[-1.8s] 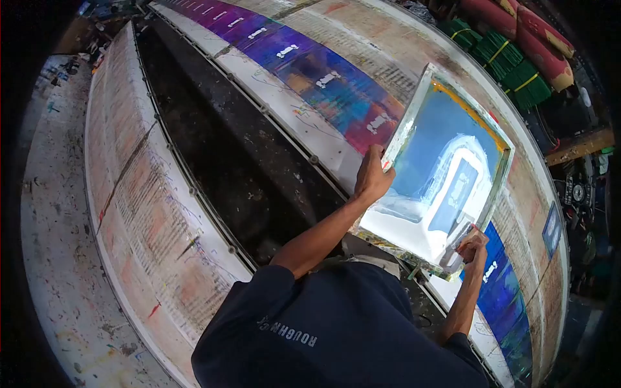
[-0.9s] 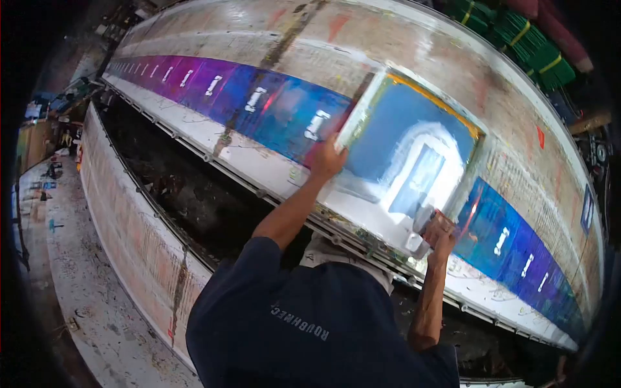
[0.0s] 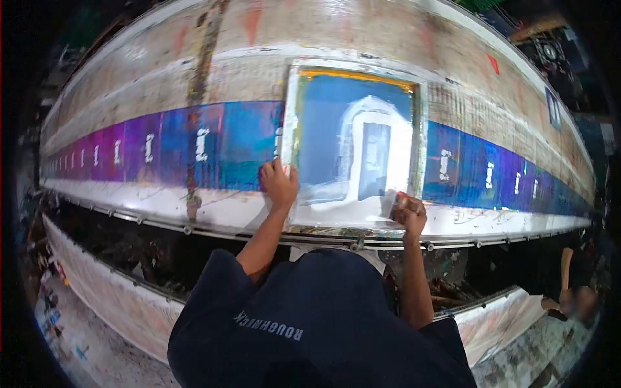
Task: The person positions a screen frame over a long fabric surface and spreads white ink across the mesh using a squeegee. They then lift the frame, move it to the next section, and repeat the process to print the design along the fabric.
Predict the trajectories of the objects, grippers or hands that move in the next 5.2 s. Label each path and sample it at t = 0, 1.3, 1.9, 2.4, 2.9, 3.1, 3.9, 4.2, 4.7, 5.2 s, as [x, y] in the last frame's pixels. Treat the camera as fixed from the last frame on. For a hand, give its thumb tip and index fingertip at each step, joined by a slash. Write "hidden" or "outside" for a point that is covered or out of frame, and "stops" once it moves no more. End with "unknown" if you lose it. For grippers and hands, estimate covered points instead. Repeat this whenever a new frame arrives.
blue mesh screen printing frame: [354, 145] [422, 152] [439, 159] [429, 152] [436, 160] [463, 159] [522, 180] [537, 183] [552, 185] [557, 187]
small ink-stained squeegee: [396, 207] [456, 195] [461, 209] [458, 135] [465, 204] [478, 203] [529, 210] [543, 211] [558, 207] [556, 207]
left hand: [293, 168]/[280, 161] [362, 158]/[351, 153] [385, 175]/[377, 166] [386, 176]/[377, 169] [392, 174]/[385, 168] [407, 174]/[402, 169] [489, 179]/[487, 174] [509, 175]/[508, 172] [535, 190]/[533, 185] [546, 196]/[545, 193]
right hand: [404, 205]/[406, 200] [464, 200]/[461, 193] [469, 214]/[476, 207] [462, 140]/[459, 135] [471, 204]/[466, 199] [484, 210]/[482, 203] [531, 216]/[531, 207] [545, 217]/[544, 209] [561, 209]/[560, 208] [559, 210]/[558, 205]

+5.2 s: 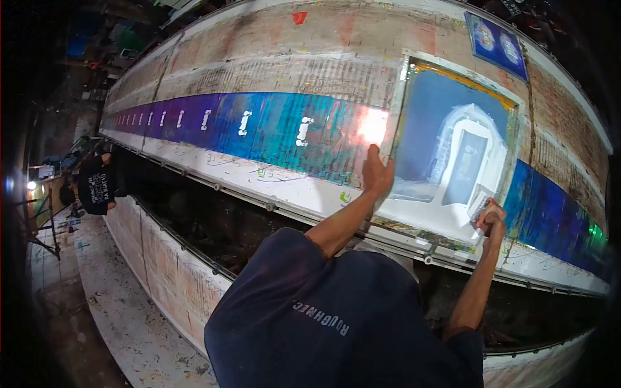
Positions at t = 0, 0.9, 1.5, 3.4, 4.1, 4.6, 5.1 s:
blue mesh screen printing frame: [451, 150] [450, 165] [449, 170] [515, 190] [519, 197] [554, 214] [553, 208]
small ink-stained squeegee: [481, 210] [465, 218] [452, 227] [525, 209] [529, 244] [559, 254] [558, 258]
left hand: [389, 160]/[379, 153] [393, 173]/[381, 164] [396, 161]/[387, 156] [475, 193]/[468, 189] [486, 194]/[479, 189] [526, 216]/[523, 211] [525, 219]/[522, 213]
right hand: [490, 218]/[490, 209] [475, 213]/[472, 209] [453, 225]/[455, 222] [525, 215]/[524, 208] [531, 246]/[531, 240] [562, 259]/[562, 252] [561, 257]/[560, 253]

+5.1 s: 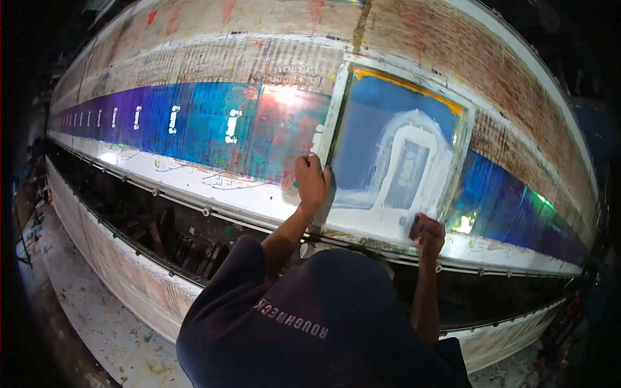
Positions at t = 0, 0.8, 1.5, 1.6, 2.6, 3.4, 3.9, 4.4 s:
blue mesh screen printing frame: [393, 153] [398, 162] [465, 191] [465, 193] [464, 189] [510, 211] [507, 202] [507, 204]
small ink-stained squeegee: [417, 227] [423, 215] [474, 236] [475, 237] [472, 234] [513, 247] [518, 197] [508, 239]
left hand: [327, 168]/[316, 159] [329, 167]/[319, 163] [416, 193]/[408, 188] [418, 193]/[412, 188] [418, 194]/[411, 186] [476, 213]/[471, 206] [475, 214]/[470, 207] [484, 217]/[480, 208]
right hand: [425, 226]/[423, 220] [426, 219]/[423, 214] [479, 240]/[481, 233] [481, 240]/[484, 235] [476, 239]/[475, 235] [516, 250]/[515, 248] [519, 201]/[517, 198] [510, 240]/[510, 234]

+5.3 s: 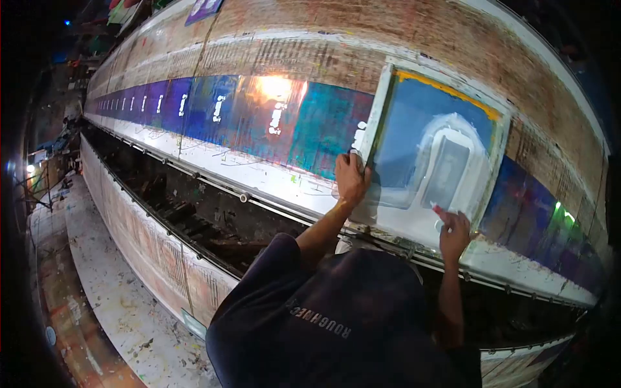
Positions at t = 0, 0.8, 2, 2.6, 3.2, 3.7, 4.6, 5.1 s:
blue mesh screen printing frame: [427, 155] [437, 159] [497, 186] [522, 207] [536, 223] [538, 215] [559, 240] [558, 238]
small ink-stained squeegee: [443, 215] [469, 224] [512, 190] [528, 247] [533, 264] [545, 219] [556, 265] [547, 279]
left hand: [366, 168]/[356, 157] [376, 169]/[367, 156] [447, 200]/[439, 187] [483, 202]/[478, 193] [503, 222]/[500, 217] [504, 226]/[502, 220] [542, 242]/[539, 238] [538, 246]/[537, 242]
right hand: [452, 220]/[454, 214] [479, 224]/[476, 217] [512, 200]/[513, 193] [533, 251]/[533, 247] [537, 265]/[541, 262] [545, 227]/[546, 220] [559, 272]/[558, 270] [548, 283]/[548, 279]

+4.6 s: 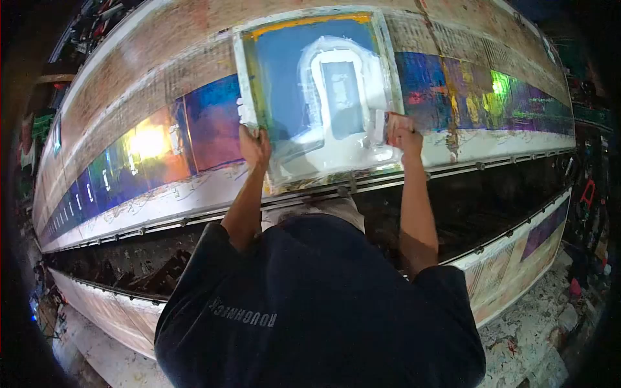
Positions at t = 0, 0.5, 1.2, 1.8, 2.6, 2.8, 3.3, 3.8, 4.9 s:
blue mesh screen printing frame: [320, 97] [319, 96] [321, 95] [407, 85] [405, 80] [406, 86] [465, 82] [471, 90] [498, 89]
small ink-stained squeegee: [383, 127] [354, 156] [363, 135] [449, 127] [428, 100] [439, 131] [496, 112] [497, 131] [518, 117]
left hand: [262, 127]/[251, 127] [263, 135]/[250, 134] [262, 133]/[251, 128] [356, 112]/[343, 111] [358, 117]/[345, 113] [355, 116]/[343, 111] [427, 98]/[420, 96] [435, 108]/[429, 107] [476, 97]/[471, 96]
right hand: [397, 131]/[399, 131] [363, 161]/[353, 155] [371, 139]/[368, 128] [460, 131]/[459, 127] [431, 105]/[426, 97] [444, 134]/[437, 126] [503, 116]/[501, 112] [502, 130]/[502, 122] [522, 118]/[519, 116]

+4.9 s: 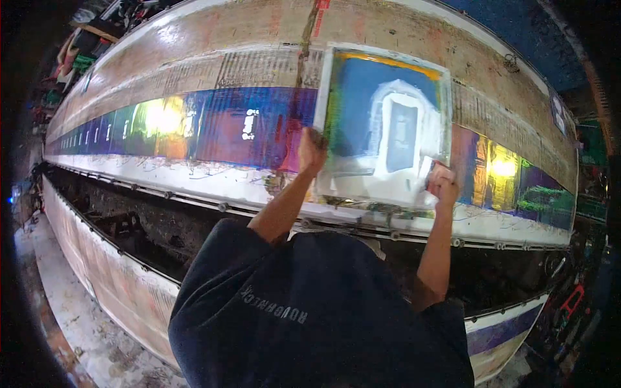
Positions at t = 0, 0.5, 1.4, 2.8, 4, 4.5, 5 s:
blue mesh screen printing frame: [383, 131] [400, 148] [405, 143] [466, 158] [509, 177] [508, 172] [527, 182]
small ink-stained squeegee: [433, 178] [435, 203] [443, 187] [477, 195] [520, 221] [527, 166] [539, 212]
left hand: [324, 137]/[314, 135] [341, 158]/[331, 151] [347, 155]/[337, 150] [428, 168]/[420, 158] [481, 184]/[475, 179] [485, 185]/[482, 180] [500, 183]/[496, 176]
right hand: [439, 181]/[438, 178] [440, 205]/[443, 198] [443, 189]/[441, 182] [476, 199]/[477, 192] [524, 221]/[526, 217] [527, 168]/[527, 166] [542, 208]/[540, 212]

